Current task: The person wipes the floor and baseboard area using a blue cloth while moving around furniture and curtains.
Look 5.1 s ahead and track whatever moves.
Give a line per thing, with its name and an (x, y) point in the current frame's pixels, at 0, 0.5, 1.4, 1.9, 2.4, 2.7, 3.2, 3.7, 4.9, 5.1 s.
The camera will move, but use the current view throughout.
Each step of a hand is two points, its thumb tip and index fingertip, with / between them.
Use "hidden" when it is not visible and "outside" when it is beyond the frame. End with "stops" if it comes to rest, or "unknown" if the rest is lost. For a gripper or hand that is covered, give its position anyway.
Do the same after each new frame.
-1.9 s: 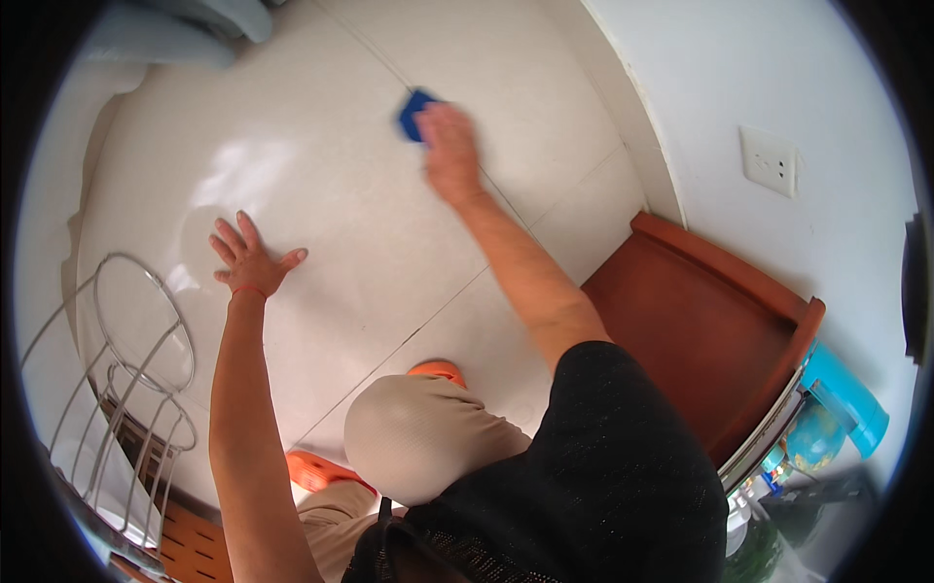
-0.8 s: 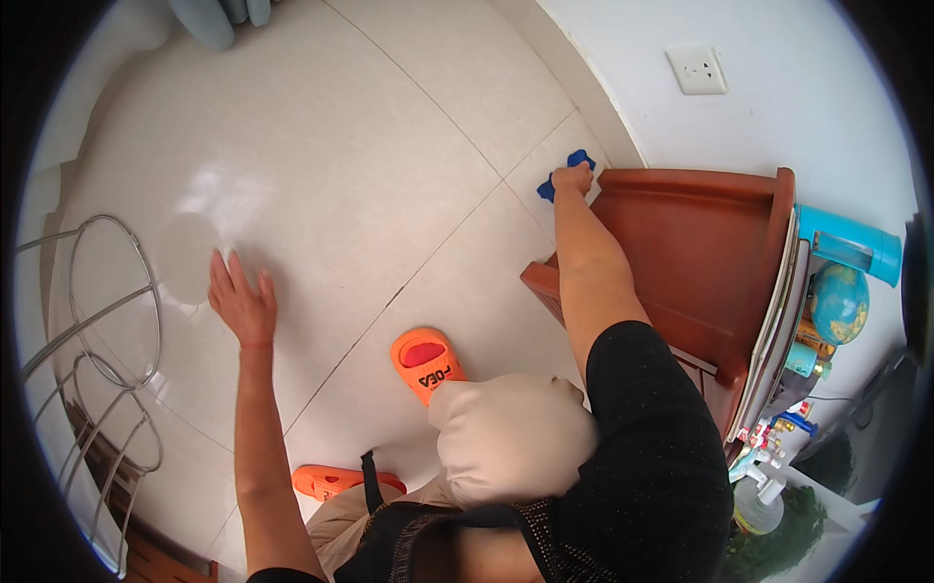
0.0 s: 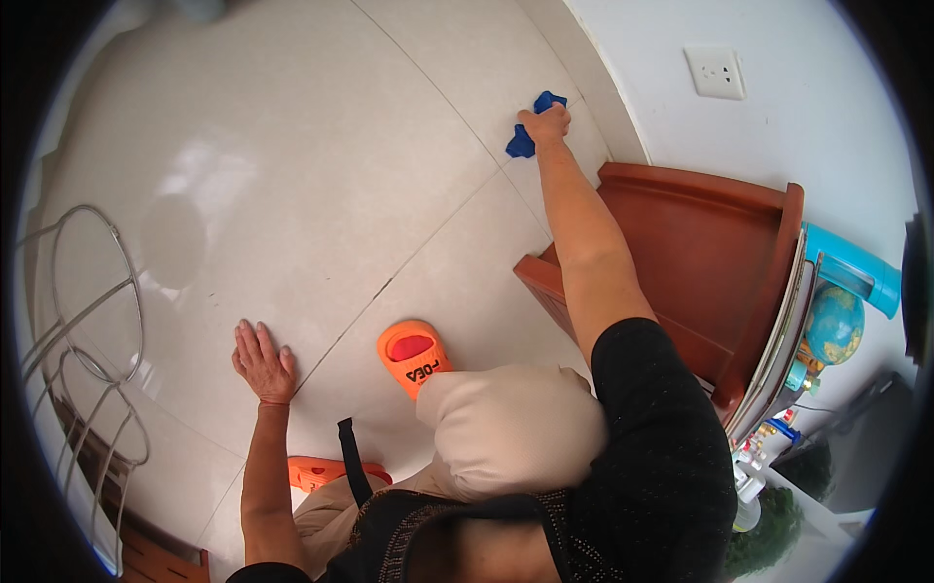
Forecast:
blue cloth: (533, 127) (454, 160) (268, 256) (251, 175) (240, 273) (252, 257) (228, 360) (169, 397) (184, 282) (214, 215)
left hand: (278, 349)/(256, 326) (277, 346)/(258, 323) (230, 380)/(204, 376) (233, 399)/(213, 414) (223, 383)/(196, 392) (290, 284)/(248, 254) (242, 363)/(213, 353) (184, 399)/(165, 398) (203, 295)/(180, 283) (235, 234)/(220, 209)
right hand: (508, 111)/(550, 104) (457, 179)/(458, 151) (296, 255)/(272, 244) (270, 183)/(249, 164) (241, 280)/(223, 234) (372, 178)/(396, 146) (378, 181)/(395, 152) (380, 171)/(399, 146) (384, 180)/(402, 149) (368, 189)/(384, 157)

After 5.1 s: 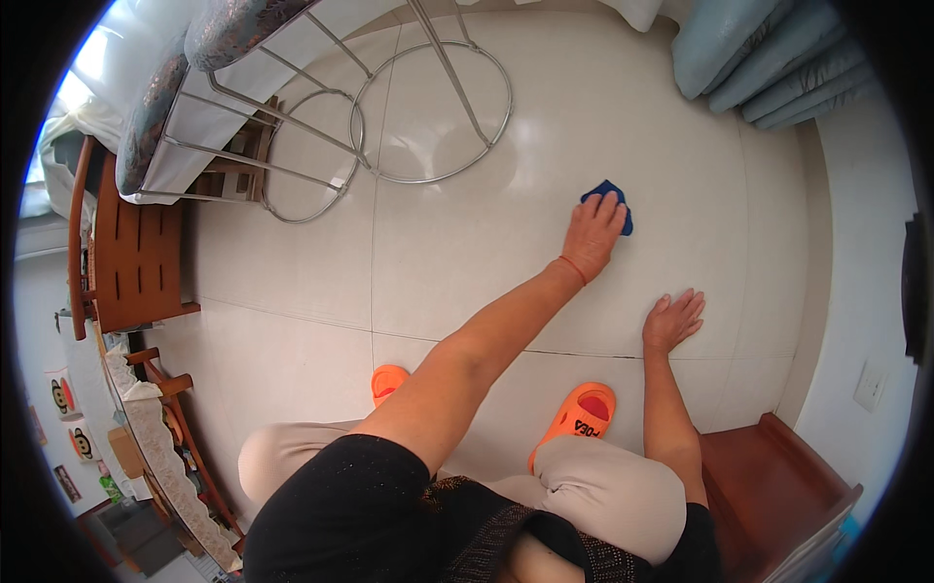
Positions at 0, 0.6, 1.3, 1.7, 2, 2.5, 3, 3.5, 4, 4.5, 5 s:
blue cloth: (610, 203) (369, 242) (594, 265) (336, 299) (353, 311) (344, 308) (343, 309) (360, 311) (347, 308) stops
round metal stool with patterned cushion: (365, 58) (365, 58) (365, 58) (365, 58) (365, 58) (509, 96) (790, 293) (825, 355) (817, 341) (813, 382) (813, 391)
left hand: (606, 228)/(620, 206) (367, 256)/(367, 239) (579, 286)/(594, 274) (331, 311)/(330, 295) (364, 323)/(354, 304) (347, 320)/(339, 301) (347, 319)/(341, 301) (355, 320)/(350, 302) (352, 321)/(346, 301) (357, 323)/(350, 304) (363, 325)/(352, 304)
right hand: (671, 298)/(696, 291) (677, 302)/(700, 294) (678, 304)/(702, 296) (668, 286)/(697, 278) (484, 67)/(525, 23) (645, 80)/(623, 117) (851, 313)/(840, 310) (818, 401)/(811, 404) (746, 381)/(742, 376) (747, 426)/(745, 423) (612, 350)/(615, 336)

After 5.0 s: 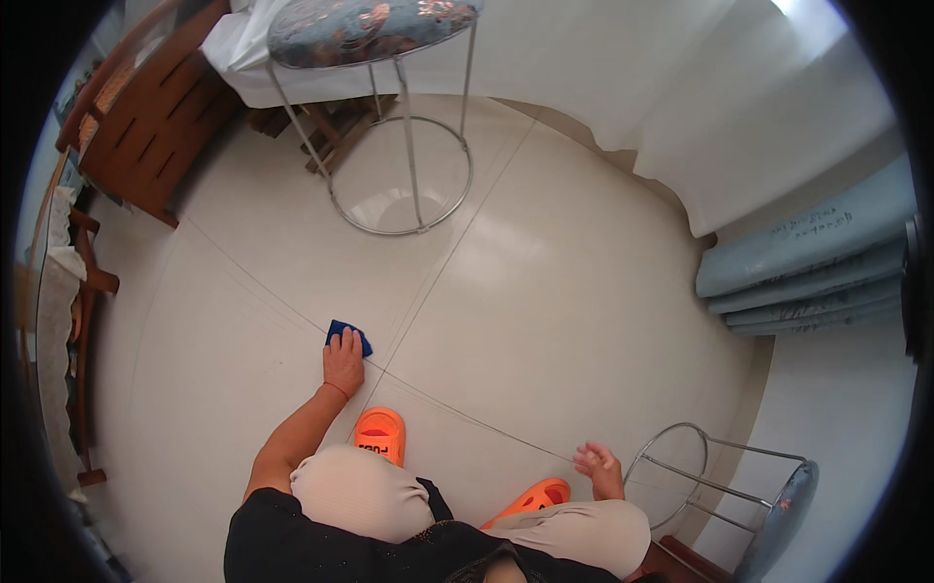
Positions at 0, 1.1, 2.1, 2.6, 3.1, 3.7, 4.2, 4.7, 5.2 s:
blue cloth: (349, 337) (343, 340) (337, 337) (338, 340) (333, 339) (326, 340) (330, 341) (475, 254) (589, 252)
round metal stool with patterned cushion: (387, 109) (555, 249) (693, 307) (736, 369) (735, 362) (775, 382) (753, 378) stops
left hand: (353, 358)/(352, 334) (348, 360)/(346, 336) (340, 357)/(340, 333) (335, 358)/(335, 334) (334, 356)/(335, 333) (326, 357)/(328, 334) (333, 358)/(334, 335) (467, 274)/(486, 255) (585, 275)/(594, 267)
right hand: (586, 455)/(584, 445) (716, 226)/(699, 230) (790, 377)/(770, 368) (690, 441)/(691, 438) (683, 304)/(695, 280) (743, 349)/(757, 342) (665, 341)/(683, 324) (588, 344)/(610, 347) (583, 352)/(606, 352)

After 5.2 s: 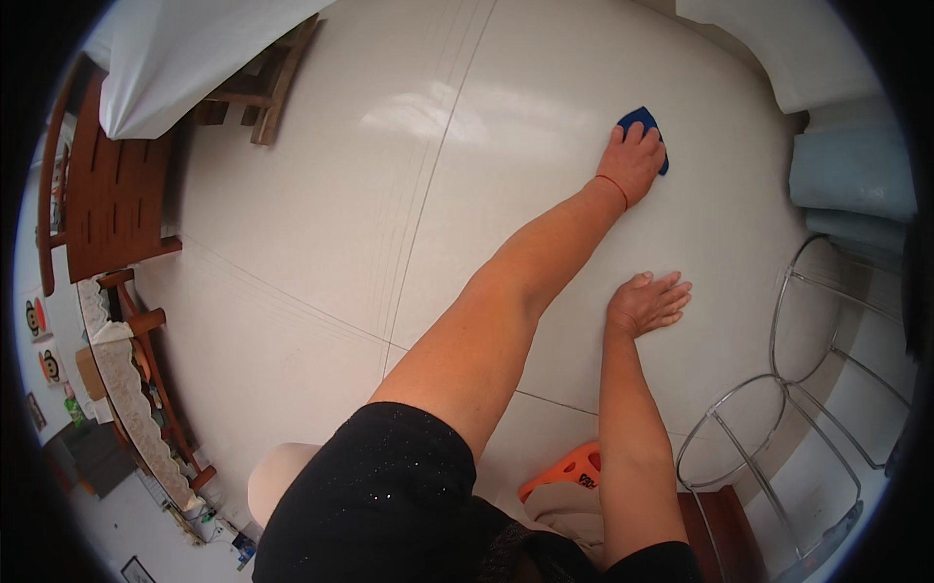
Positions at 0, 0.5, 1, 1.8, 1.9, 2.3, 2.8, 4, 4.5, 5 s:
blue cloth: (642, 134) (282, 313) (563, 322) (371, 249) (461, 255) (268, 333) (363, 382) (288, 317) (422, 217) (446, 194)
left hand: (641, 168)/(653, 156) (281, 294)/(276, 285) (542, 352)/(557, 339) (370, 287)/(362, 267) (447, 287)/(453, 271) (282, 343)/(276, 333) (368, 400)/(361, 384) (292, 339)/(278, 323) (330, 263)/(302, 244) (324, 252)/(302, 239)
right hand: (648, 276)/(678, 276) (655, 266)/(685, 267) (660, 262)/(682, 266) (673, 261)/(687, 266) (668, 262)/(683, 267) (672, 263)/(688, 268) (673, 260)/(689, 264) (670, 260)/(689, 264) (439, 247)/(456, 199) (461, 200)/(452, 179)

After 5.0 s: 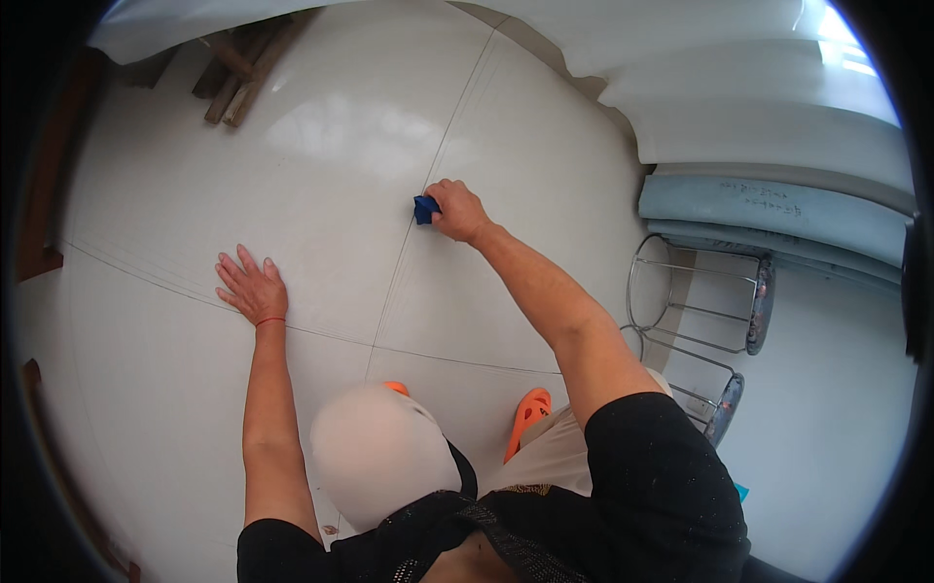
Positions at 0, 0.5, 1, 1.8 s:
blue cloth: (426, 208) (604, 213) (576, 181) (582, 170)
left hand: (265, 263)/(238, 246) (252, 270)/(226, 253) (264, 292)/(230, 266) (278, 300)/(243, 297)
right hand: (441, 215)/(432, 197) (599, 205)/(610, 201) (563, 193)/(579, 188) (573, 156)/(573, 149)

